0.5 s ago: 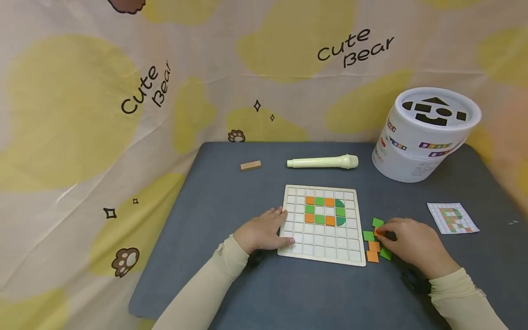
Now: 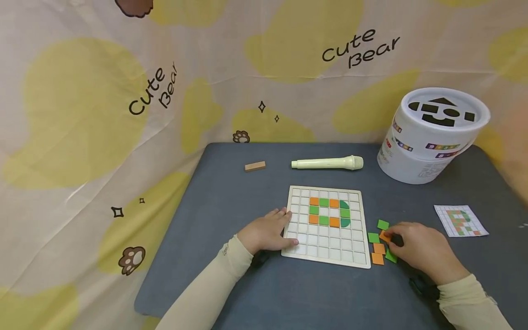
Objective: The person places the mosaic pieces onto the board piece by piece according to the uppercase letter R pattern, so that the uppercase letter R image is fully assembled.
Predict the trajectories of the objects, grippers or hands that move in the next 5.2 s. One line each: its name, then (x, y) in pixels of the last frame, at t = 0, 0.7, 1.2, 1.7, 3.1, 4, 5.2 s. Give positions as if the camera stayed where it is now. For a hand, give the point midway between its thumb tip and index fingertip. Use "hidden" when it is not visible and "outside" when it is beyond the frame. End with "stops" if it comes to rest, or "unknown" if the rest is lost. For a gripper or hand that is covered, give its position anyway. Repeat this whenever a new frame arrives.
orange square tile: (384, 237) (378, 231) (361, 228) (344, 229) (324, 231) stops
green square tile: (383, 225) (383, 225) (383, 225) (383, 225) (383, 225) hidden (365, 222)
right hand: (385, 244) (379, 240) (361, 235) (344, 234) (325, 236) (356, 217) (364, 227)

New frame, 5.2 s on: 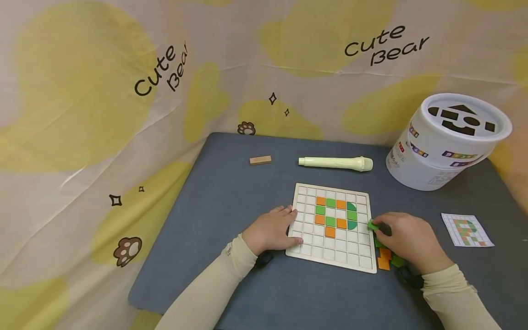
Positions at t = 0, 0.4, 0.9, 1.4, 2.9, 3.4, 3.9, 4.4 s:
green square tile: (373, 226) (344, 227) (320, 230) stops
orange square tile: (385, 253) hidden hidden hidden (384, 253) (335, 240) (318, 239) (319, 240)
right hand: (371, 230) (344, 233) (323, 234) (318, 235) (381, 259) (337, 248) (317, 247) (383, 226)

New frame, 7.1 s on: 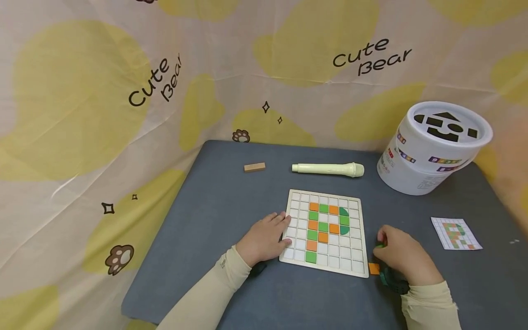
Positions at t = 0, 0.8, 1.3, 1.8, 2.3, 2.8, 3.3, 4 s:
green square tile: (383, 245) (333, 249) stops
orange square tile: (374, 269) (374, 269) (374, 269) (383, 259) (377, 254) (347, 263) stops
right hand: (373, 250) (330, 254) (362, 256) (374, 257) (368, 255) (343, 266) (340, 268) (334, 257)

